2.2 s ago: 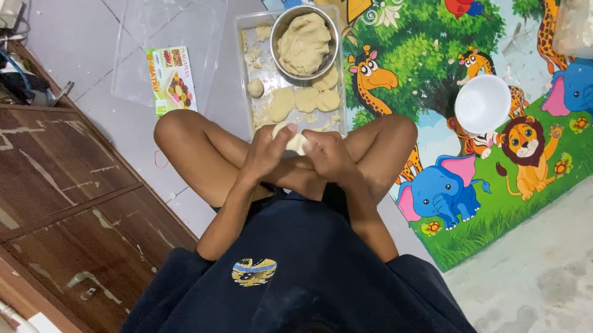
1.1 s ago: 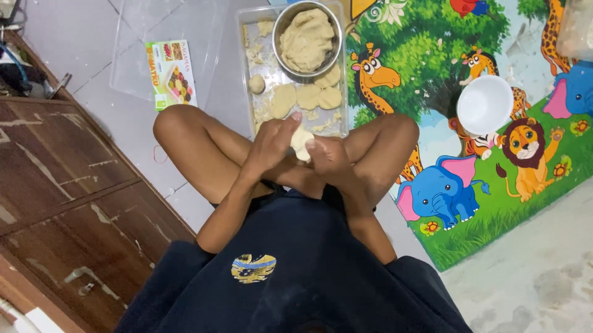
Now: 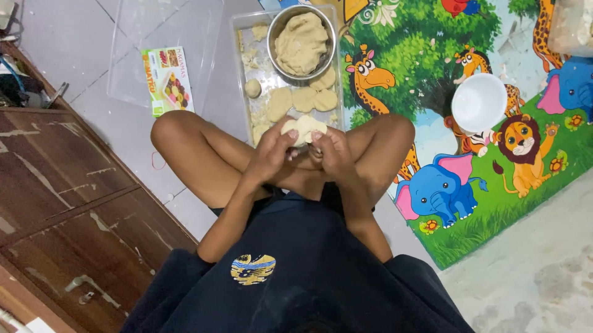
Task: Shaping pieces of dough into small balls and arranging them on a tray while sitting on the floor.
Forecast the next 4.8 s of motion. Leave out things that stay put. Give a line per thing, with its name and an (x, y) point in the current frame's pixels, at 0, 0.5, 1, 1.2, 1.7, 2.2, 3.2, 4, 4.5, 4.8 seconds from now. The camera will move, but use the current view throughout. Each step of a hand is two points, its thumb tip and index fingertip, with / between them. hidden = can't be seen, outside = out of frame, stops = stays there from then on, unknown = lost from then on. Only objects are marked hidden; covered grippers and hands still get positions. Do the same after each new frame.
small piece of pale dough: (304, 130) (298, 156) (276, 147) (277, 154) (279, 149) (283, 148) (289, 134) (288, 109) (296, 109) (298, 112)
left hand: (294, 130)/(300, 138) (305, 154)/(306, 148) (259, 118)/(276, 105) (270, 132)/(282, 116) (279, 146)/(284, 122) (297, 138)/(304, 149) (300, 129)/(307, 100) (284, 84)/(297, 85) (307, 114)/(291, 109) (305, 111)/(299, 120)
right hand: (316, 130)/(320, 152) (305, 155)/(308, 155) (273, 155)/(265, 131) (265, 155)/(268, 122) (283, 151)/(292, 112) (307, 134)/(322, 100) (310, 129)/(329, 85) (287, 123)/(295, 95) (309, 102)/(305, 123) (314, 102)/(304, 121)

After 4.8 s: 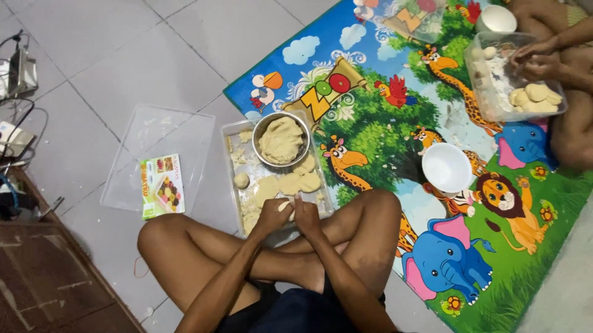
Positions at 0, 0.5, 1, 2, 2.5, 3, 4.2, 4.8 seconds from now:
small piece of pale dough: (286, 207) (284, 196) (284, 199) (286, 193) (286, 197) (277, 206) (276, 201) (282, 197)
left hand: (292, 205)/(288, 214) (279, 189)/(277, 186) (281, 189)/(283, 192) (278, 193)/(286, 193) (277, 196)/(284, 191) (269, 188)/(285, 196) (268, 198)/(276, 181) (272, 191)/(281, 183)
right hand: (297, 196)/(293, 215) (289, 193)/(293, 199) (281, 204)/(287, 199) (283, 198)/(282, 181) (280, 194)/(282, 201) (280, 205)/(277, 196) (278, 212)/(281, 189) (278, 202)/(281, 199)

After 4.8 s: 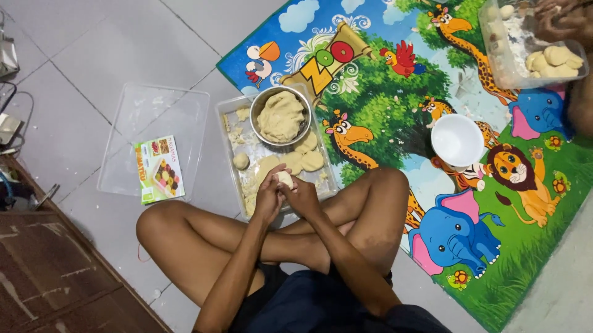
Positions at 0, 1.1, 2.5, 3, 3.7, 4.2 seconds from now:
small piece of pale dough: (284, 179) (275, 190) (291, 189) (277, 184) (272, 186) (267, 196)
left hand: (275, 174)/(283, 166) (270, 168)/(280, 183) (295, 197)/(290, 196) (267, 174)/(278, 179) (271, 180)/(280, 180) (266, 178)/(268, 185)
right hand: (281, 185)/(283, 181) (293, 145)/(302, 155) (301, 172)/(298, 188) (278, 195)/(279, 184) (286, 187)/(295, 163) (313, 171)/(301, 164)

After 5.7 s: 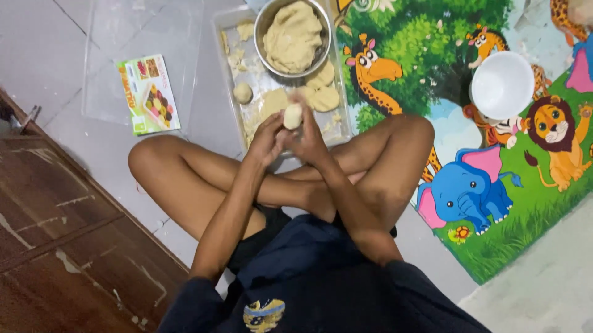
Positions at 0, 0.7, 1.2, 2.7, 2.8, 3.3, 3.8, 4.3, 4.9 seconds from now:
small piece of pale dough: (293, 117) (293, 121) (299, 123) (292, 121) (298, 119) (307, 114) (309, 108) (300, 116) (303, 124)
left hand: (284, 111)/(286, 112) (283, 117)/(287, 124) (285, 121)/(297, 120) (291, 112)/(281, 124) (294, 109)/(283, 126) (300, 126)/(303, 116) (305, 123)/(304, 126) (296, 125)/(296, 117) (298, 134)/(297, 136)
right hand: (279, 131)/(302, 90) (281, 128)/(286, 115) (303, 130)/(287, 108) (305, 98)/(276, 99) (311, 93)/(279, 95) (314, 93)/(304, 106) (315, 88)/(313, 81) (299, 101)/(288, 88) (302, 103)/(279, 105)

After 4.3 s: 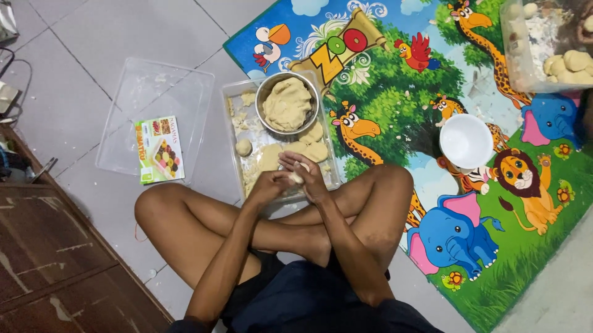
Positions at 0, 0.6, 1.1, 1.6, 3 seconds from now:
left hand: (294, 184)/(294, 177) (295, 191)/(294, 194) (299, 191)/(293, 173) (304, 195)/(293, 200) (292, 184)/(292, 180)
right hand: (296, 163)/(287, 153) (299, 165)/(279, 167) (296, 169)/(285, 153) (308, 165)/(286, 148) (296, 174)/(276, 162)

